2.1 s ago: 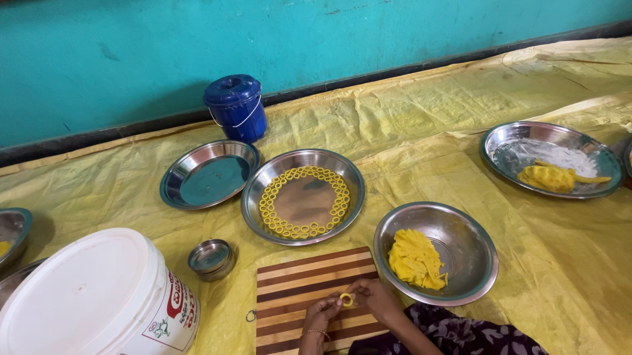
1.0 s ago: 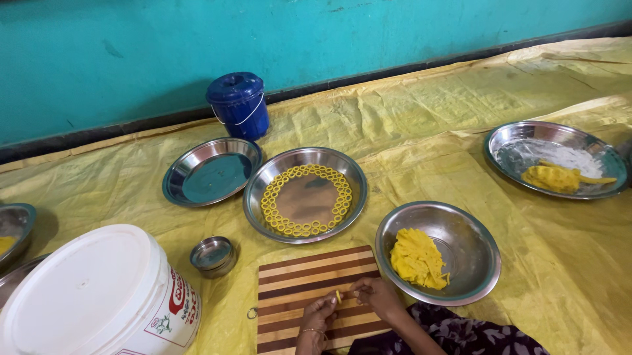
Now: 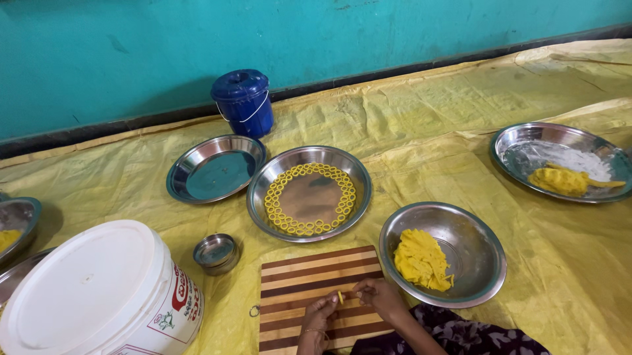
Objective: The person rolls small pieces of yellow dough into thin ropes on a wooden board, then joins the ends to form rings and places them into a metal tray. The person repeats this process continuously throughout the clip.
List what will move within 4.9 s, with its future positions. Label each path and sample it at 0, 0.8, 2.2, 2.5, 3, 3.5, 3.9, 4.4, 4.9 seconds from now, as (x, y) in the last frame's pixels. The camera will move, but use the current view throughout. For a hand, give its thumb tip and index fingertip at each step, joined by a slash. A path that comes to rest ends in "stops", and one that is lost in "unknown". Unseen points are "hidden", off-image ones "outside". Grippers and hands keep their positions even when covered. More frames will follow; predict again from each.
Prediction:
small yellow dough ring: (341, 297) (319, 227) (324, 236) (324, 237) (324, 236) (319, 223) stops
left hand: (339, 294)/(343, 294) (316, 229)/(320, 226) (321, 229)/(322, 232) (321, 229)/(324, 230) (320, 227)/(322, 230) (303, 186)/(313, 176) (267, 125)/(275, 117) (238, 231)/(238, 217) (276, 254)/(279, 245)
right hand: (356, 294)/(353, 290) (336, 298)/(329, 293) (326, 315)/(323, 313) (325, 315)/(323, 314) (323, 311)/(322, 311) (322, 306)/(323, 308) (366, 286)/(359, 279) (433, 268)/(434, 257) (432, 264)/(435, 260)

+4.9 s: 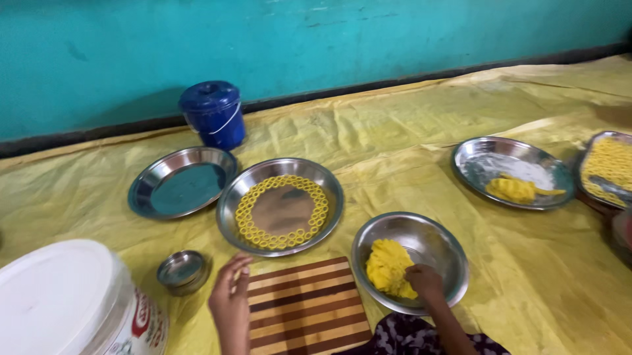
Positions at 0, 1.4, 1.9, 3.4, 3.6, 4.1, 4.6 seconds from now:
left hand: (248, 270)/(250, 260) (276, 327)/(263, 315) (275, 324)/(262, 312) stops
right hand: (403, 272)/(405, 268) (325, 294)/(332, 268) (303, 321)/(307, 292) (335, 278)/(338, 255) (317, 299)/(322, 274) (329, 282)/(333, 259) (297, 313)/(299, 286)

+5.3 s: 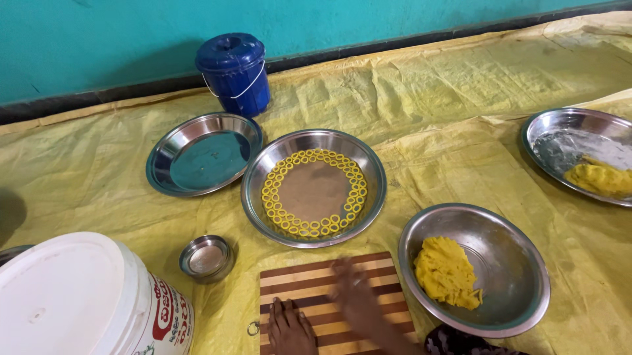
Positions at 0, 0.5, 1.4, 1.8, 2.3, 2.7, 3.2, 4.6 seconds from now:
small piece of yellow dough: hidden hidden hidden hidden (372, 299) hidden hidden (358, 302)
right hand: (332, 292)/(334, 266) (314, 314)/(314, 283) (328, 290)/(332, 265) (340, 265)/(349, 240) (363, 252)/(371, 229) (315, 297)/(319, 269) (331, 256)/(348, 238) (368, 304)/(372, 288)

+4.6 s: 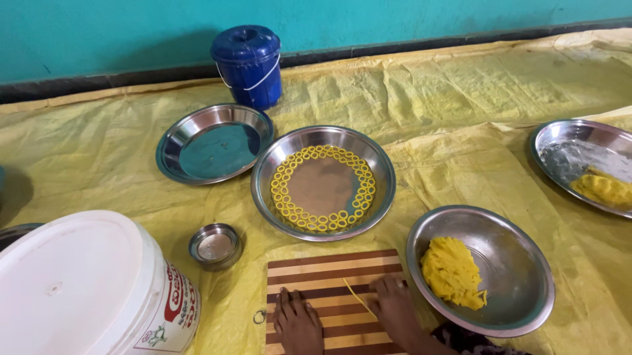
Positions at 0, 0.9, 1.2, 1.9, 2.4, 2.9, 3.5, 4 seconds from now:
small piece of yellow dough: (359, 299) (370, 292) (371, 291) (362, 281) (366, 279) (368, 281) (358, 277) (363, 279)
left hand: (306, 304)/(294, 290) (345, 272)/(348, 267) (360, 280)/(373, 287) (363, 285)/(364, 278) (364, 281)/(361, 276) (366, 288)/(366, 276) (356, 275)/(356, 265) (364, 278)/(366, 272)
right hand: (370, 301)/(373, 286) (369, 293)/(371, 291) (380, 283)/(378, 283) (376, 279)/(371, 274) (369, 283)/(371, 272) (374, 283)/(373, 274) (434, 264)/(421, 256) (375, 280)/(364, 270)

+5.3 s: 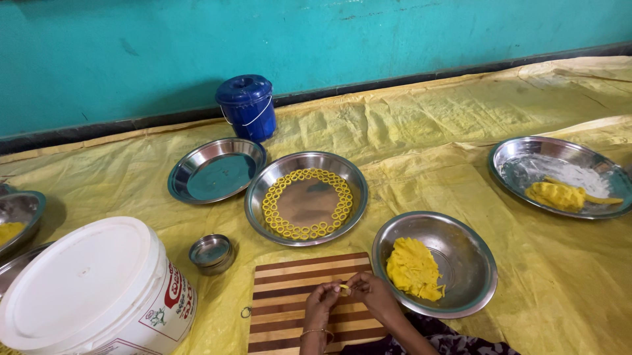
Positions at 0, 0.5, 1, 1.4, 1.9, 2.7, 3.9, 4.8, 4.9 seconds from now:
left hand: (340, 287)/(340, 287) (343, 291)/(343, 282) (334, 285)/(342, 286) (340, 295)/(340, 285) (341, 295)/(340, 287) (336, 294)/(336, 285) (308, 312)/(295, 298) stops
right hand: (350, 294)/(349, 287) (351, 291)/(350, 284) (352, 289)/(348, 280) (351, 287)/(349, 285) (351, 288)/(349, 285) (348, 295)/(349, 296) (317, 320)/(324, 290) (355, 272)/(363, 251) (349, 282)/(358, 261)

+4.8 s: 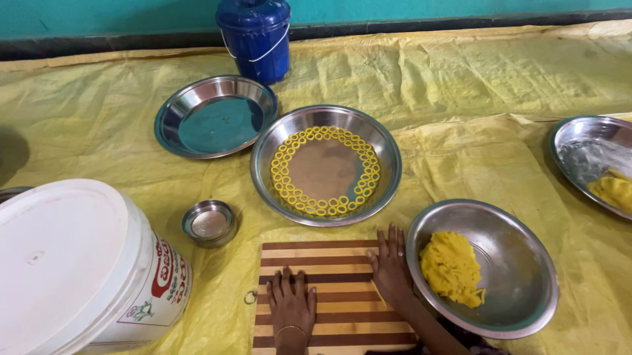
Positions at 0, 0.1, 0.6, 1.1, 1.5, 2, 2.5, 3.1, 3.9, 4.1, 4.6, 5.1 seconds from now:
right hand: (369, 251)/(379, 228) (361, 260)/(372, 238) (371, 253)/(380, 231) (322, 291)/(330, 264) (359, 257)/(370, 234) (370, 243)/(382, 221) (332, 269)/(339, 245) (313, 289)/(320, 261) (326, 268)/(336, 245) (366, 246)/(377, 227) (332, 262)/(343, 237) (314, 279)/(323, 252)

